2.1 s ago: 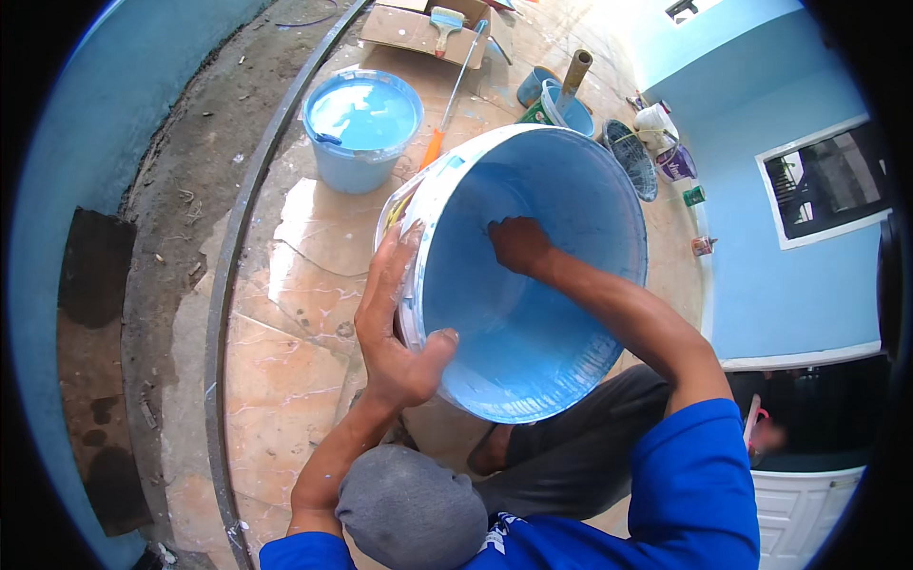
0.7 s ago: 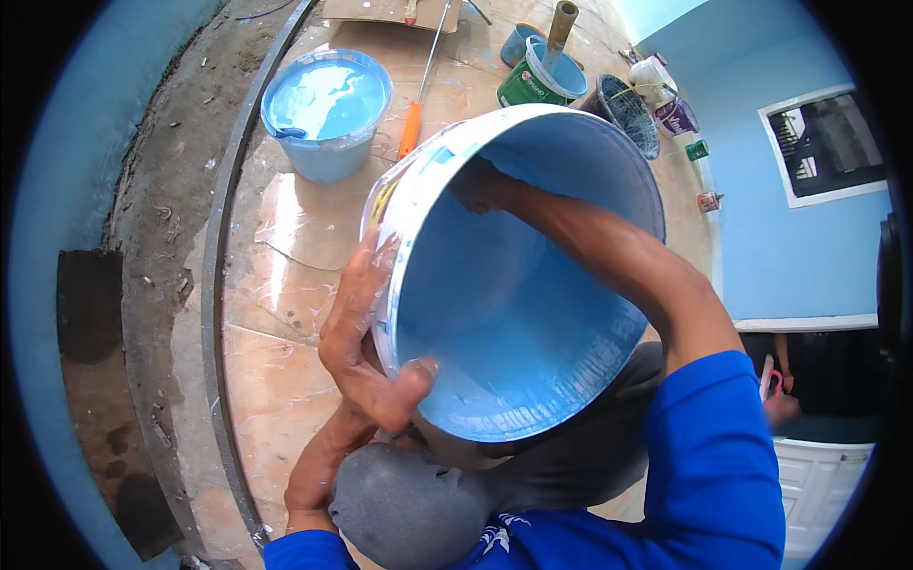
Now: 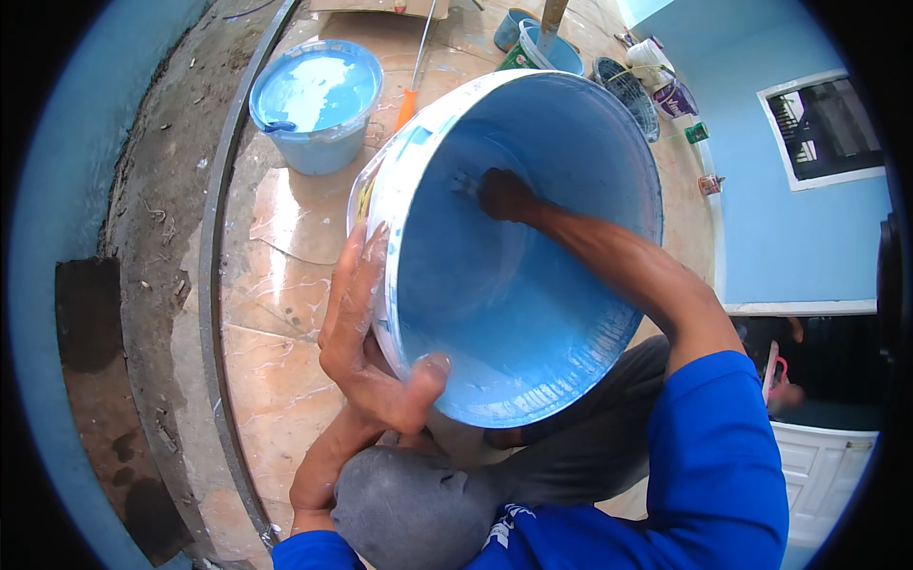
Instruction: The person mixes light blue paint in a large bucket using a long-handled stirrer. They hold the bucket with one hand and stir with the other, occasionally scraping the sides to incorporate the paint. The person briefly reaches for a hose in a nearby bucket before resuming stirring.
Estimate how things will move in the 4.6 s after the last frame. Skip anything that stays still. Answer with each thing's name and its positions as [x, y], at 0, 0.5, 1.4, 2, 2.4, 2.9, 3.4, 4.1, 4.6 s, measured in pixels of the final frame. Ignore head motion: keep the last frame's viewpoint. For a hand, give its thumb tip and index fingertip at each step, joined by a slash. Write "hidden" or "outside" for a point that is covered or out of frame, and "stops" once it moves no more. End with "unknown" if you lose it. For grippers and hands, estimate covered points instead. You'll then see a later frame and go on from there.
large white paint bucket with blue interior: [511, 248] [518, 261] [524, 258] [522, 253] [513, 255] [495, 251] [510, 233] [523, 264] [533, 269]
metal scraper with wooden handle: [468, 185] [465, 181] hidden hidden hidden [450, 171] [447, 164] hidden hidden
left hand: [429, 357]/[383, 232] [422, 354]/[374, 239] [453, 368]/[381, 232] [436, 339]/[402, 217] [429, 329]/[386, 207] [437, 346]/[362, 219] [417, 329]/[374, 213] [440, 341]/[415, 222] [441, 344]/[414, 223]
right hand: [483, 199]/[490, 200] [479, 191]/[480, 194] [473, 182]/[472, 185] [468, 184]/[473, 186] [491, 207]/[495, 205] [452, 175]/[458, 185] [460, 185]/[459, 182] [489, 176]/[489, 174] [498, 195]/[498, 193]

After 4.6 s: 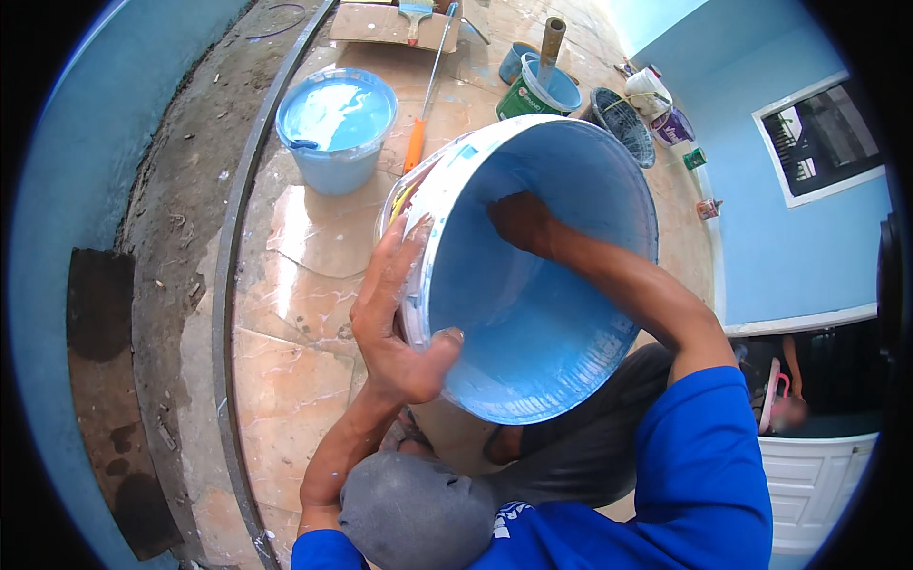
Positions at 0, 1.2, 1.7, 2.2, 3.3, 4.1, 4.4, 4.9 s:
large white paint bucket with blue interior: [522, 268] [539, 288] [535, 276] [530, 258] [552, 275] [542, 228] [523, 202] [522, 197]
metal scraper with wooden handle: hidden hidden [481, 256] [490, 233] [490, 238] [478, 227] [507, 189] [543, 247]
left hand: [441, 336]/[421, 226] [478, 353]/[481, 254] [451, 338]/[438, 232] [461, 319]/[429, 209] [481, 320]/[472, 210] [465, 206]/[454, 128] [437, 170]/[432, 116] [436, 132]/[448, 97]
right hand: [498, 217]/[499, 216] [513, 224]/[509, 222] [497, 262]/[491, 255] [511, 248]/[507, 247] [502, 264]/[495, 252] [502, 236]/[502, 236] [536, 199]/[536, 194] [550, 229]/[552, 227]

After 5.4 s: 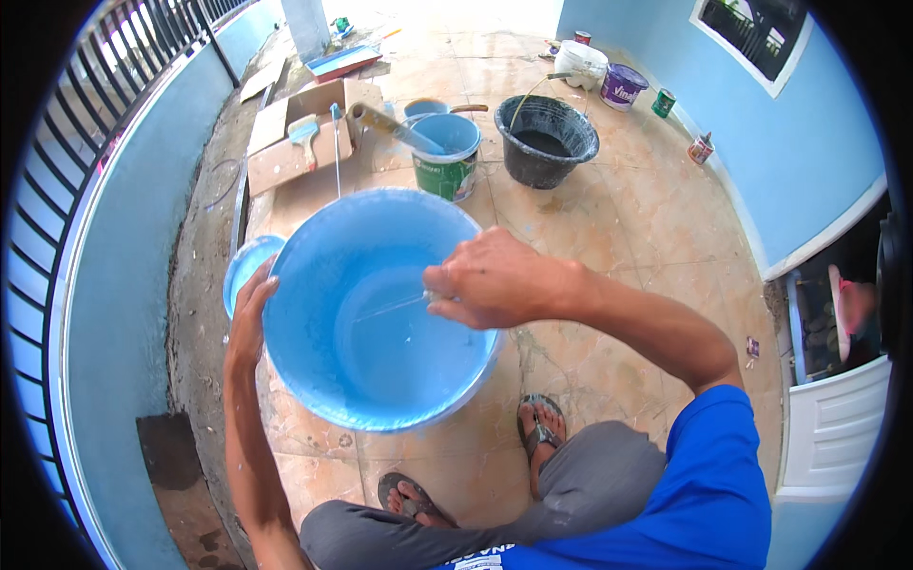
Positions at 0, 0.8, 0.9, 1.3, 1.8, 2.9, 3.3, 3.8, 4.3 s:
large white paint bucket with blue interior: [382, 309] [360, 349] [357, 358] [362, 348] [379, 306] stops
black bucket with wire handle: [545, 141] [551, 135] [546, 138] [548, 144] [561, 219] [637, 200] [576, 187] [555, 188] [551, 182]
metal scraper with wooden handle: [411, 301] [603, 169] [600, 162] [611, 172] [645, 236] [730, 79] outside outside outside
left hand: [270, 283]/[276, 257] [260, 296]/[263, 283] [258, 302]/[261, 289] [265, 298]/[263, 286] [473, 173]/[450, 129] [733, 70]/[731, 83] [659, 18]/[671, 39] outside/[649, 15] [624, 13]/[627, 32]
right hand: [437, 307]/[453, 290] [577, 154]/[593, 170] [571, 156]/[584, 173] [575, 167]/[579, 176] [618, 242]/[621, 243] [713, 135]/[709, 111] [644, 57]/[638, 26] [610, 25]/outside [598, 17]/outside

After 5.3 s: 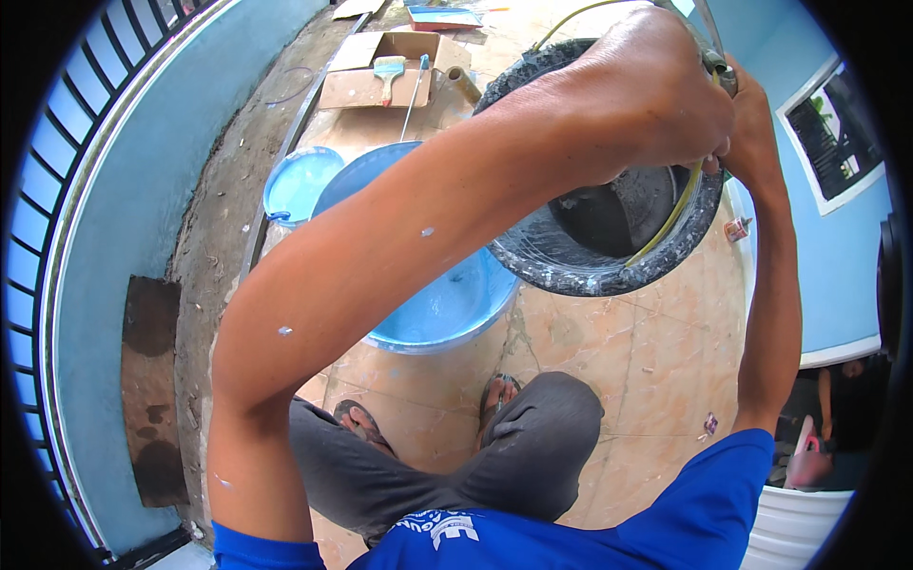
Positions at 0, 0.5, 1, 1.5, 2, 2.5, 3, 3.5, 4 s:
black bucket with wire handle: [605, 199] [603, 206] [583, 223] stops
metal scraper with wooden handle: [718, 51] [705, 209] [644, 236] [627, 244] [593, 276] stops
blue plastic slotted stirrer: [278, 217] [278, 217] [278, 217] [278, 217] [278, 217] [287, 217] [296, 179] [298, 168] [272, 139]
left hand: [716, 132]/[707, 132] [684, 179]/[678, 184] [614, 202]/[611, 207] [542, 153]/[544, 126] [268, 207]/[269, 192] [278, 218]/[269, 235] [291, 174]/[285, 176] [294, 179]/[289, 174] [245, 156]/[238, 147]
right hand: [687, 90]/[707, 81] [669, 227]/[680, 231] [629, 246]/[637, 249] [629, 256]/[641, 251] [600, 273]/[606, 270] [640, 190]/[639, 190] [572, 231]/[573, 227] [571, 228]/[568, 225] [587, 215]/[578, 213]

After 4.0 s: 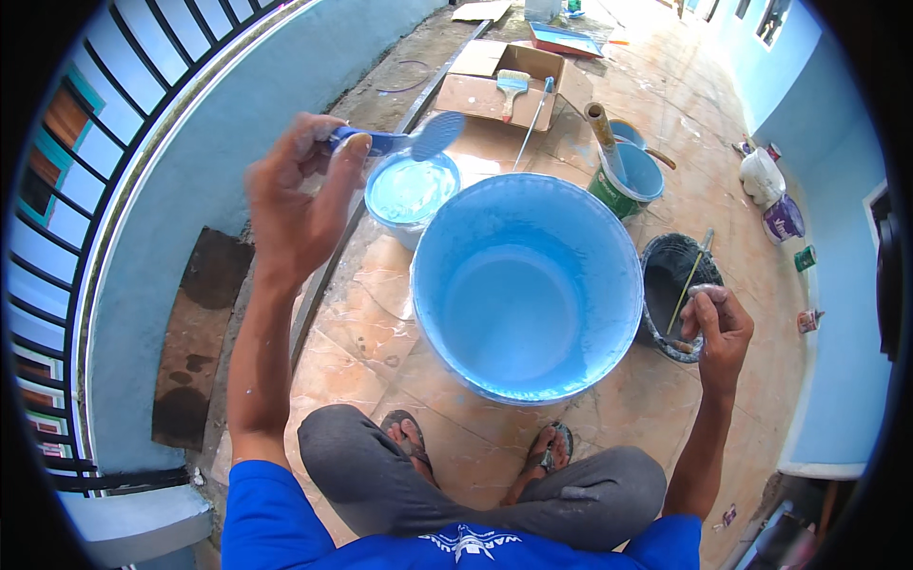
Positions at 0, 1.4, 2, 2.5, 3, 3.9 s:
large white paint bucket with blue interior: [526, 289] [534, 293] [535, 293] [528, 299] [545, 301] [533, 294]
blue plastic slotted stirrer: [402, 140] [504, 303] [522, 339] [494, 308] [538, 325] hidden
left hand: [367, 151]/[360, 139] [504, 184]/[507, 181] [507, 193]/[514, 183] [500, 202]/[523, 189] [517, 195]/[533, 184] [505, 186]/[507, 184]
right hand: [701, 297]/[692, 292] [516, 300]/[499, 293] [536, 373]/[542, 374] [519, 336]/[513, 322] [529, 368]/[533, 368] [512, 346]/[512, 345]

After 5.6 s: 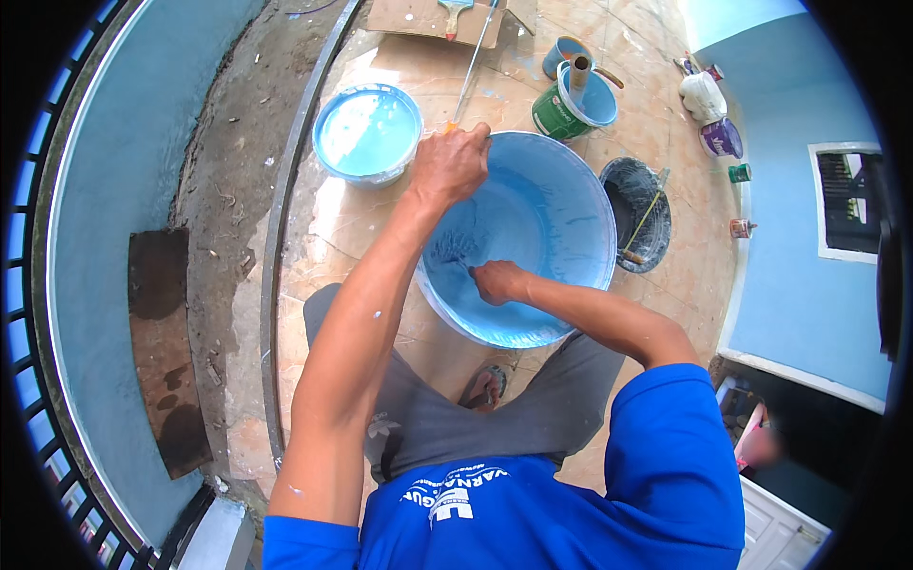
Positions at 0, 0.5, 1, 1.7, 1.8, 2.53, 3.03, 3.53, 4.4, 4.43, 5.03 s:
blue plastic slotted stirrer: [456, 254] [486, 197] [462, 271] [500, 215] [506, 228] [484, 203] [480, 260] [486, 203] [504, 240] [513, 251] [490, 201]
right hand: [487, 289]/[483, 282] [497, 232]/[494, 229] [502, 300]/[502, 298] [520, 253]/[519, 252] [523, 273]/[524, 271] [506, 231]/[506, 230] [496, 299]/[495, 298] [511, 239]/[509, 239] [510, 275]/[508, 274] [511, 286]/[509, 285] [507, 238]/[506, 239]

